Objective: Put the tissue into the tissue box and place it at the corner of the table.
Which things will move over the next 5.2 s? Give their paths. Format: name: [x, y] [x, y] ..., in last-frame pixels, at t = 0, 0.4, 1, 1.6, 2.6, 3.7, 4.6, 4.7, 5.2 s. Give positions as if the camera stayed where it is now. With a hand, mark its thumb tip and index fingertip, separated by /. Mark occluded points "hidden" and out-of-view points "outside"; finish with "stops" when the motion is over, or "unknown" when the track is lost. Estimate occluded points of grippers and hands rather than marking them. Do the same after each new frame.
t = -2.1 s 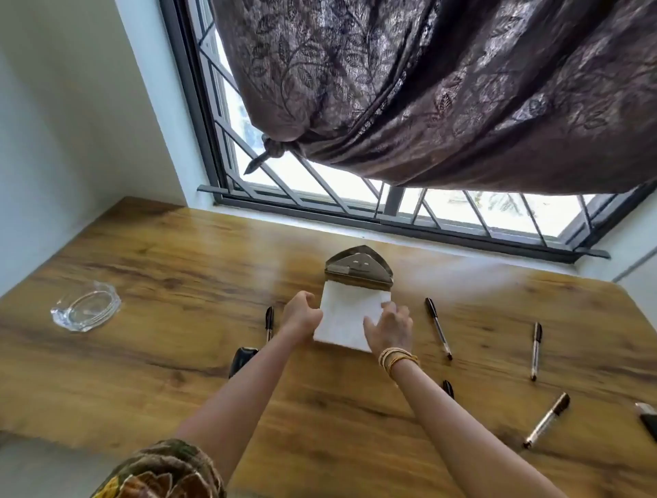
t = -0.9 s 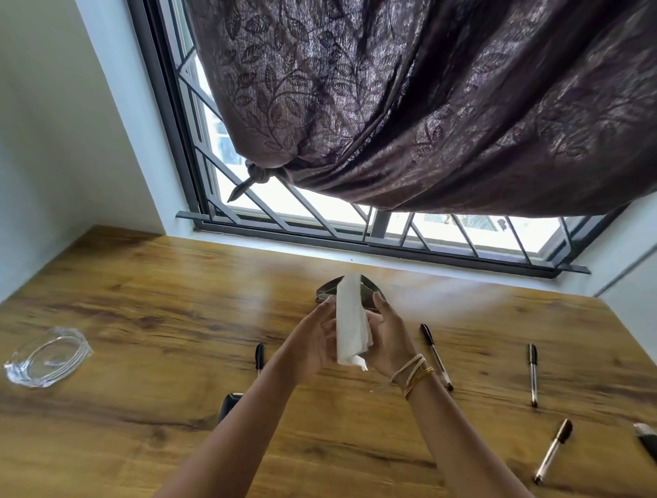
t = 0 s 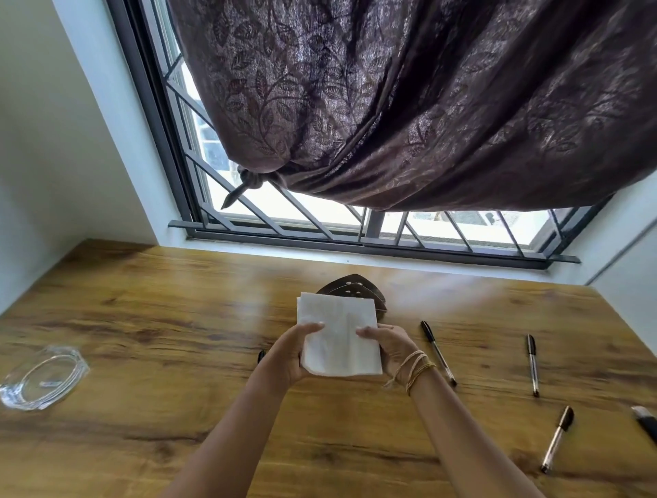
white tissue stack: [339, 335] [350, 334] [354, 346] [355, 287] [354, 280] [355, 293] [304, 285] [287, 284] [186, 271]
metal smiley-face tissue holder: [353, 291] [353, 291] [353, 291] [353, 291] [353, 291] [356, 295] [309, 296] [292, 293] [186, 278]
left hand: [330, 329]/[332, 321] [332, 310]/[358, 320] [347, 331]/[334, 318] [333, 289]/[327, 283] [336, 285]/[330, 284] [337, 299]/[332, 290] [285, 298]/[278, 291] [267, 297]/[262, 291] [155, 284]/[155, 286]
right hand: [353, 337]/[356, 333] [354, 333]/[347, 329] [361, 320]/[348, 335] [378, 289]/[376, 282] [382, 283]/[376, 279] [376, 308]/[380, 295] [333, 298]/[333, 286] [318, 296]/[319, 283] [219, 275]/[231, 268]

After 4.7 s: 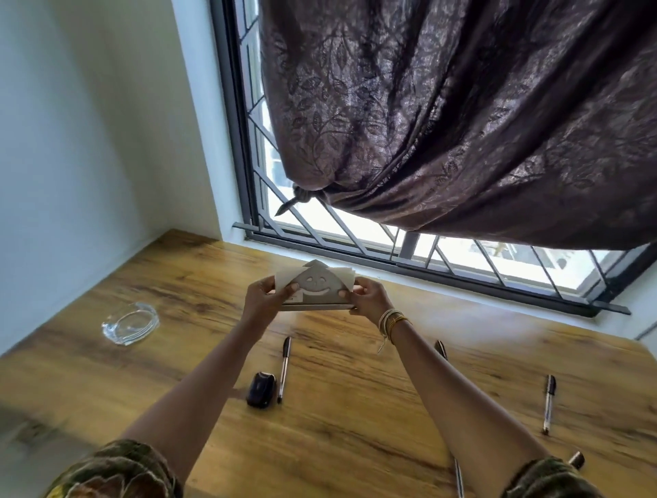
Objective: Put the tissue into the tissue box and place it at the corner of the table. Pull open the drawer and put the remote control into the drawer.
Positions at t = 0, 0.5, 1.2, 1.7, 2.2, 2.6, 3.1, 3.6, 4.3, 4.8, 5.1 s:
white tissue stack: [315, 281] [240, 261] [140, 240] [145, 235] [146, 237] [149, 240] [150, 245] [150, 245] [150, 245] [150, 245] hidden
metal smiley-face tissue holder: [316, 286] [239, 265] [144, 244] [148, 238] [149, 241] [154, 244] [154, 249] [154, 249] [154, 249] [154, 249] hidden
left hand: [297, 288]/[294, 283] [217, 265]/[216, 268] [135, 252]/[131, 254] [141, 250]/[137, 251] [141, 253]/[137, 254] [141, 257]/[134, 254] [153, 277]/[134, 269] [220, 399]/[217, 370] outside/[282, 496] outside outside
right hand: [339, 295]/[343, 286] [264, 267]/[274, 264] [176, 272]/[171, 271] [180, 279]/[174, 281] [182, 280]/[177, 282] [183, 287]/[175, 288] [198, 306]/[203, 296] [255, 387]/[273, 359] outside outside outside

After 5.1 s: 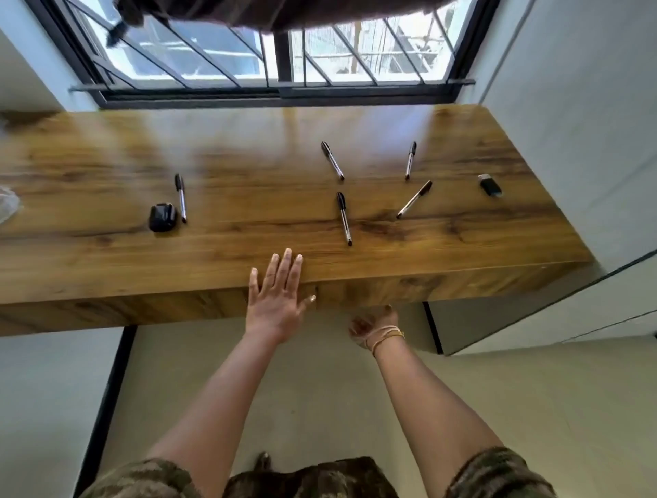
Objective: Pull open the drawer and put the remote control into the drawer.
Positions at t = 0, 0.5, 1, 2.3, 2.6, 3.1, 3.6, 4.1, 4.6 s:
wooden drawer: [441, 286] [435, 290] [392, 317] [411, 368] [397, 361] stops
small black remote control: [490, 186] [490, 186] [490, 186] [490, 186] [490, 186] [490, 186] [490, 186] [492, 184] [504, 186]
left hand: [312, 293]/[294, 254] [319, 289]/[299, 253] [362, 351]/[353, 331] outside/[370, 492] outside/[386, 459] [448, 365]/[436, 323] [505, 226]/[486, 214] [482, 230]/[466, 207] [480, 230]/[466, 208]
right hand: [387, 303]/[362, 305] [410, 294]/[374, 295] [441, 367]/[415, 364] outside [429, 492]/[435, 479] [473, 350]/[461, 346] [516, 236]/[504, 236] [498, 188]/[510, 184] [504, 183]/[504, 186]

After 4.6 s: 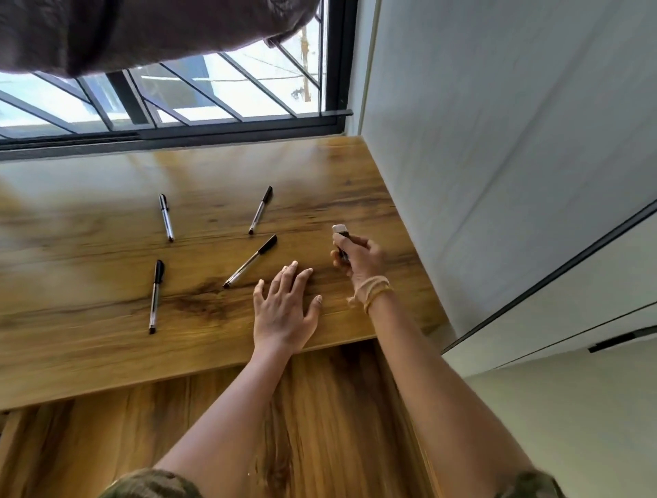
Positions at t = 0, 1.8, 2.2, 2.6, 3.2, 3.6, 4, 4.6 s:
wooden drawer: [246, 433] [246, 433] [246, 433] [253, 470] [249, 469] [260, 448] [292, 428] [292, 428]
small black remote control: [342, 241] [348, 373] stops
left hand: [318, 295]/[308, 268] [293, 388]/[291, 333] outside/[240, 474] outside outside outside outside outside
right hand: [338, 240]/[344, 240] [349, 398]/[351, 393] outside outside outside outside outside outside

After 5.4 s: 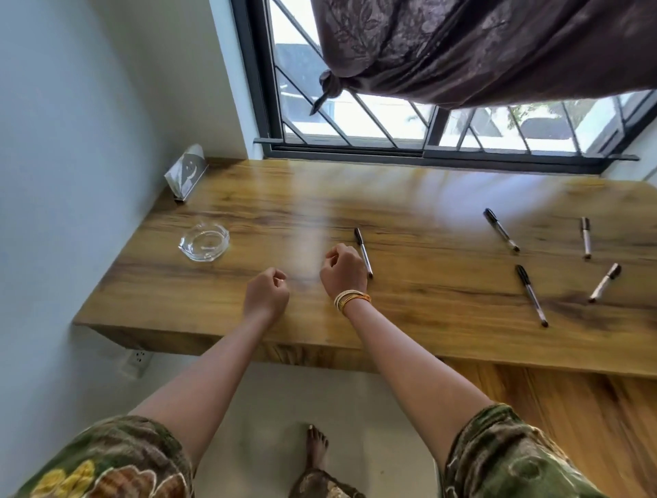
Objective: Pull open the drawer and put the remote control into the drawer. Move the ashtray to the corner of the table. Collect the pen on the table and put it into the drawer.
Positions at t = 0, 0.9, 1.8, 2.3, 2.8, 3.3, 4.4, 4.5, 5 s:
clear glass ashtray: [204, 242] [205, 230] [224, 168] [228, 172] [229, 172] [229, 172] [229, 172] [229, 172] hidden
black-capped pen: [363, 253] [363, 253] [363, 253] [363, 253] [363, 253] [363, 253] [375, 226] [384, 222] [430, 229]
left hand: [276, 282]/[282, 279] [195, 235]/[187, 239] [190, 197]/[178, 206] [187, 194]/[180, 203] [192, 203]/[178, 202] [308, 236]/[313, 234] [376, 213]/[372, 218] [390, 214]/[389, 219] [436, 217]/[440, 224]
right hand: [329, 259]/[325, 257] [209, 225]/[220, 225] [236, 171]/[238, 169] [235, 173]/[247, 174] [249, 187]/[260, 188] [348, 250]/[368, 246] [371, 231]/[373, 234] [379, 223]/[382, 229] [499, 231]/[512, 234]

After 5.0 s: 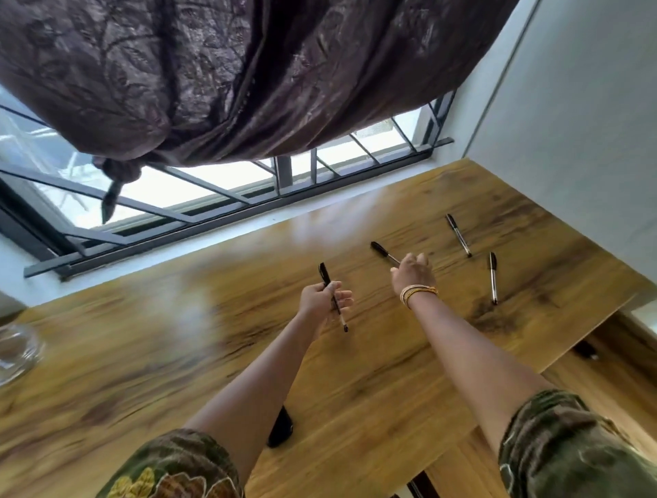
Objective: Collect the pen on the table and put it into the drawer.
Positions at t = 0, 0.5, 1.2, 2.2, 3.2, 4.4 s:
black-capped pen: [334, 297] [359, 274] [391, 298] [407, 289] [406, 288] [395, 280]
black-capped pen: [388, 256] [367, 276] [396, 298] [411, 289] [410, 289] [398, 279]
black-capped pen: [454, 327] [454, 327] [442, 303] [416, 289] [413, 289] [401, 278]
black-capped pen: [493, 278] [493, 278] [493, 278] [495, 266] [418, 284] [406, 274]
black-capped pen: [458, 235] [458, 235] [458, 235] [458, 235] [458, 235] [431, 241]
left hand: [335, 285]/[342, 288] [366, 275]/[373, 276] [394, 291]/[398, 290] [413, 282]/[411, 279] [419, 283]/[419, 282] [403, 269]/[400, 269]
right hand: [397, 269]/[408, 264] [377, 296]/[377, 290] [441, 310]/[447, 313] [489, 273]/[508, 273] [425, 285]/[422, 279] [442, 268]/[440, 261]

